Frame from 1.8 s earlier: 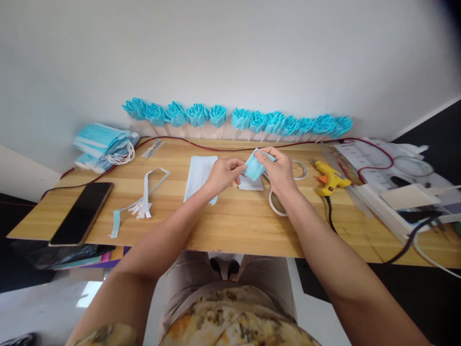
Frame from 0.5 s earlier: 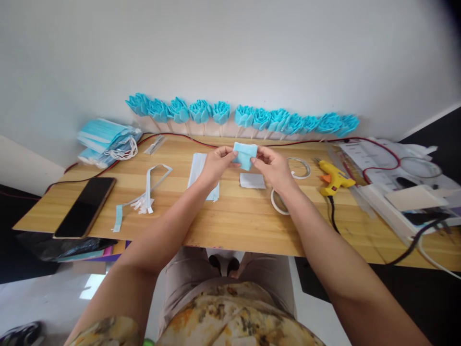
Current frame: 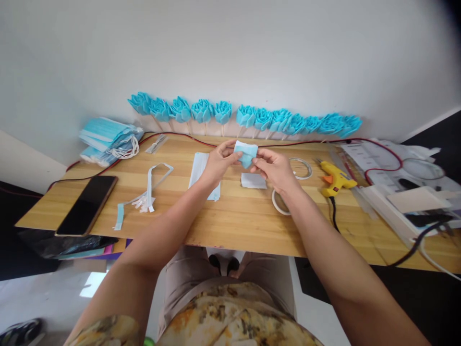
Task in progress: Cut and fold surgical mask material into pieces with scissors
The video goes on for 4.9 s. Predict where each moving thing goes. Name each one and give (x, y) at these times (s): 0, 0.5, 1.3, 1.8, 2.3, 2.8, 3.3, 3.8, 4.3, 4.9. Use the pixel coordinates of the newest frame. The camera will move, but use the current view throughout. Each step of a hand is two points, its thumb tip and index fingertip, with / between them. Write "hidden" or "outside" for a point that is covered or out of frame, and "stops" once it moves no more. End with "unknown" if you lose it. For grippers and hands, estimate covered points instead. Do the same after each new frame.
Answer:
small blue mask fabric piece: (246, 154) (245, 154) (249, 159) (253, 164) (257, 161) (257, 161) (257, 162) (257, 162) (257, 163) (250, 162)
left hand: (244, 152)/(240, 146) (243, 153)/(239, 154) (251, 158)/(249, 161) (253, 164)/(250, 165) (251, 160)/(249, 166) (251, 162)/(248, 166) (251, 164)/(248, 167) (251, 164)/(248, 166) (251, 163)/(251, 166) (245, 160)/(248, 163)
right hand: (251, 159)/(246, 155) (249, 160)/(248, 154) (249, 157)/(248, 148) (259, 151)/(259, 155) (264, 147)/(262, 151) (263, 147)/(264, 151) (263, 147)/(264, 151) (262, 147)/(264, 151) (261, 149)/(263, 152) (247, 159)/(251, 149)

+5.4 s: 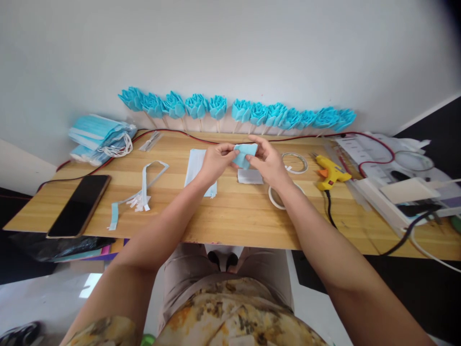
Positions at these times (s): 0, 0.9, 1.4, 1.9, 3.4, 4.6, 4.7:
small blue mask fabric piece: (245, 154) (239, 150) (242, 153) (244, 155) (238, 149) (234, 149) (233, 147)
left hand: (240, 151)/(241, 153) (241, 152)/(239, 145) (243, 154)/(242, 153) (243, 161)/(241, 161) (242, 148)/(238, 147) (239, 149)/(235, 148) (237, 148)/(233, 147)
right hand: (244, 157)/(246, 137) (245, 157)/(243, 141) (244, 153)/(246, 152) (240, 159)/(241, 154) (243, 156)/(247, 159) (270, 136)/(267, 142) (271, 140)/(268, 146)

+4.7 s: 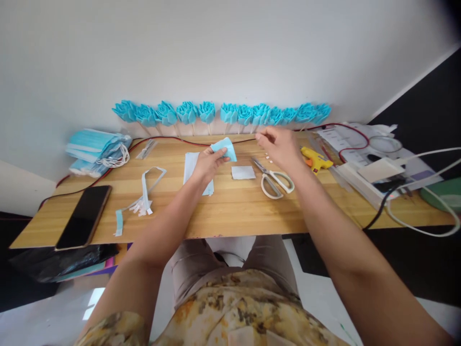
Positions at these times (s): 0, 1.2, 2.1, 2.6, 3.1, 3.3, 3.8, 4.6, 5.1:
small blue mask fabric piece: (225, 148) (211, 141) (210, 140) (216, 143) (222, 146) (221, 145) (220, 145) stops
white-handled scissors: (271, 179) (254, 153) (249, 166) (248, 165) stops
left hand: (228, 148)/(225, 148) (214, 140)/(209, 142) (211, 142)/(210, 141) (218, 144)/(217, 143) (224, 146)/(223, 143) (224, 146)/(221, 143) stops
right hand: (258, 138)/(256, 144) (259, 142)/(244, 155) (251, 158)/(238, 170) (250, 158)/(236, 170) (250, 157)/(236, 167) (248, 154)/(234, 165) (250, 152)/(236, 165) (248, 156)/(235, 166) (247, 157)/(233, 167)

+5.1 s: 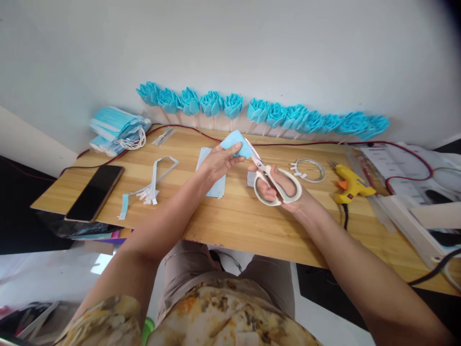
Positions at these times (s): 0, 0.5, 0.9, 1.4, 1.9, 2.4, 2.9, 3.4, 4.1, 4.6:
small blue mask fabric piece: (237, 143) (234, 143) (237, 145) (237, 144) (236, 145) (233, 143) (225, 138) stops
left hand: (244, 143)/(241, 143) (244, 142)/(238, 143) (247, 145)/(241, 145) (245, 144)/(240, 143) (244, 143)/(240, 143) (243, 140)/(238, 144) (235, 135)/(230, 140) (234, 135)/(231, 139) (233, 135)/(231, 139) (229, 133)/(227, 137)

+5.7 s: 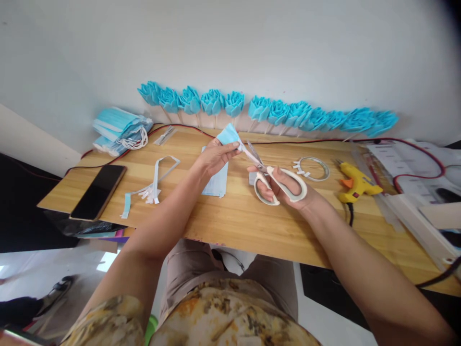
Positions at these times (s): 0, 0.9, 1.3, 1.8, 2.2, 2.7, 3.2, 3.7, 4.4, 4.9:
small blue mask fabric piece: (229, 136) (229, 136) (230, 137) (230, 136) (236, 141) (245, 148) (246, 149) (246, 148) (244, 149) (239, 148)
left hand: (241, 143)/(240, 128) (234, 131)/(232, 135) (234, 133)/(233, 138) (233, 132)/(233, 137) (240, 134)/(240, 141) (249, 142)/(249, 150) (256, 152)/(250, 152) (256, 151)/(251, 149) (249, 143)/(248, 148) (246, 138)/(243, 147)
right hand: (272, 167)/(248, 172) (271, 166)/(251, 171) (270, 169)/(247, 173) (272, 168)/(249, 173) (273, 167)/(251, 171) (274, 165)/(253, 172) (274, 164)/(258, 167) (276, 163)/(255, 154) (275, 163)/(254, 162) (273, 164)/(258, 175)

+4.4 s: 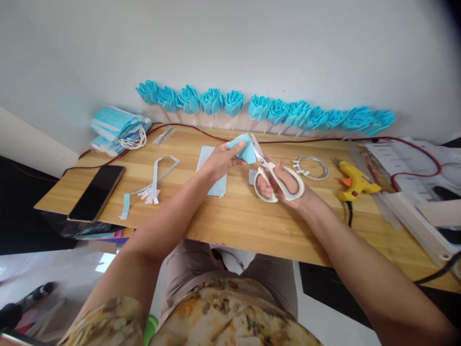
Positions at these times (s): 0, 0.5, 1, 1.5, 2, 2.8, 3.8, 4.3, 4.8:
small blue mask fabric piece: (243, 148) (239, 148) (236, 144) (243, 151) (249, 156) (248, 156) (250, 158) (247, 155) (246, 151)
white-handled scissors: (269, 170) (268, 173) (269, 173) (271, 173) (272, 172) (271, 171) (273, 169) (274, 167) (310, 200)
left hand: (249, 142)/(248, 147) (245, 137)/(243, 146) (241, 136)/(241, 143) (250, 142)/(247, 150) (258, 150)/(254, 157) (258, 151)/(254, 156) (261, 153)/(257, 159) (258, 151)/(253, 154) (254, 143)/(248, 149)
right hand: (275, 163)/(254, 162) (273, 163)/(258, 174) (274, 164)/(260, 174) (277, 163)/(255, 170) (276, 161)/(255, 168) (279, 158)/(258, 166) (282, 156)/(260, 168) (292, 158)/(261, 166) (309, 204)/(302, 177)

